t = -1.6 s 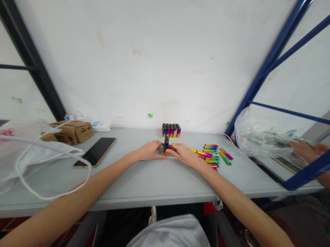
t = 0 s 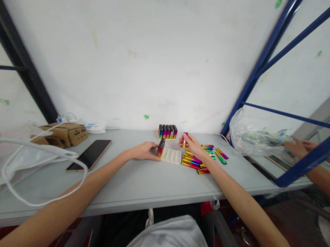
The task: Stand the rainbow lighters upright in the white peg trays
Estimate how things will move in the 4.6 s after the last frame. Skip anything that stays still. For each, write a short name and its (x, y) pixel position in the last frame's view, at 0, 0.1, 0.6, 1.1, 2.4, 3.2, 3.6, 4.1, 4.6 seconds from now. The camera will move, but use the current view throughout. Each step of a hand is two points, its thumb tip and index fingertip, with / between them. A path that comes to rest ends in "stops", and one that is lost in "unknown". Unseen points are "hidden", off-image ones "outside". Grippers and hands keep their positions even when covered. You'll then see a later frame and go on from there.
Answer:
magenta and gold lighter: (185, 140) (183, 141) (183, 142) (173, 146) (167, 146) stops
red and gold lighter: hidden hidden hidden hidden (198, 146) (190, 139) (188, 141) (185, 143) (182, 142)
right hand: (183, 134)/(182, 141) (181, 136)/(179, 141) (178, 140)/(182, 147) (172, 141)/(174, 148) (193, 152)/(194, 152) (189, 139)/(189, 143) (184, 137)/(187, 144) (183, 135)/(187, 147) (181, 137)/(176, 143)

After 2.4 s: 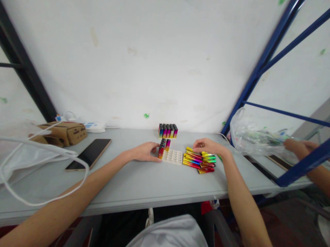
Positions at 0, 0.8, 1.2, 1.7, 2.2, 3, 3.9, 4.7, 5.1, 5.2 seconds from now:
red and gold lighter: (199, 145) (190, 138) (189, 141) (186, 142) (182, 142) (168, 147) stops
green and gold lighter: hidden hidden hidden hidden hidden (193, 149) (190, 147) (187, 137) (184, 141) (185, 141)
right hand: (194, 151)/(194, 151) (189, 138)/(190, 143) (184, 136)/(187, 143) (184, 134)/(187, 147) (181, 136)/(176, 142) (167, 147)/(168, 146) (196, 154)/(196, 150) (188, 134)/(187, 135) (178, 139)/(183, 146) (178, 140)/(185, 148)

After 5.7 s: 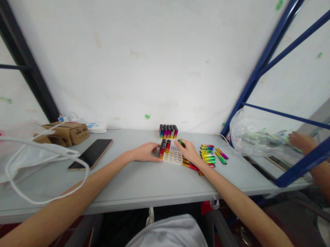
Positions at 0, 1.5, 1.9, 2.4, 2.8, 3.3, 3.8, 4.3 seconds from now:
green and gold lighter: (181, 143) (167, 149) stops
silver and gold lighter: hidden hidden (186, 142) (183, 144) (180, 144) (182, 143) (175, 151) (169, 153)
right hand: (176, 142)/(181, 148) (181, 143)/(181, 145) (189, 142)/(189, 141) (183, 136)/(183, 139) (179, 140)/(176, 145) (178, 144)/(184, 148) (172, 146)/(177, 152) (165, 153)/(170, 155)

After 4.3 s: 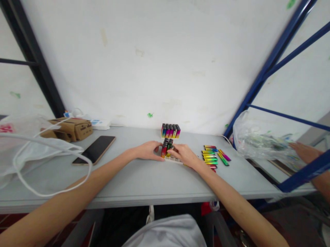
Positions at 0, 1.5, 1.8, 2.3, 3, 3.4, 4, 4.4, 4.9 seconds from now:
red and gold lighter: hidden (198, 143) (198, 142) (199, 133) (182, 137) (184, 141) (178, 146) (174, 150) (170, 152)
right hand: (167, 151)/(172, 154) (209, 138)/(207, 138) (200, 143)/(199, 142) (198, 134)/(198, 133) (181, 134)/(178, 135) (183, 132)/(186, 144) unknown

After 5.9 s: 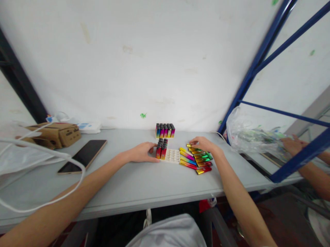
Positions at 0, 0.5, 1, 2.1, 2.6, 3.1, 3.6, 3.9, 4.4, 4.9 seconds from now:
blue and gold lighter: (192, 144) (187, 136) (183, 138) (172, 143) stops
silver and gold lighter: hidden hidden hidden hidden hidden (193, 151) (183, 140) (187, 135) (185, 135) (182, 138)
right hand: (193, 147)/(190, 146) (184, 135)/(185, 136) (177, 136)/(181, 143) (171, 143)/(172, 146) (169, 146)/(171, 147) (185, 144)/(185, 143) (182, 142)/(183, 142) (185, 131)/(185, 136) (182, 132)/(185, 141) (178, 136)/(180, 144)

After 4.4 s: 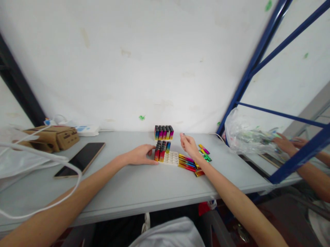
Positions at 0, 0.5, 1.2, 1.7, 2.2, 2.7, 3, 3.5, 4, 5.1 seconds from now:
silver and gold lighter: (183, 137) (181, 140) (168, 150) stops
green and gold lighter: hidden hidden hidden hidden (193, 151) (189, 138) (190, 136) (187, 139) (178, 142) (170, 151)
right hand: (181, 134)/(184, 143) (177, 138)/(179, 146) (168, 148)/(170, 150) (176, 142)/(179, 148) (197, 152)/(196, 151) (190, 136)/(190, 134) (192, 129)/(191, 131) (181, 136)/(187, 144) (174, 142)/(176, 147) (169, 148)/(174, 153)

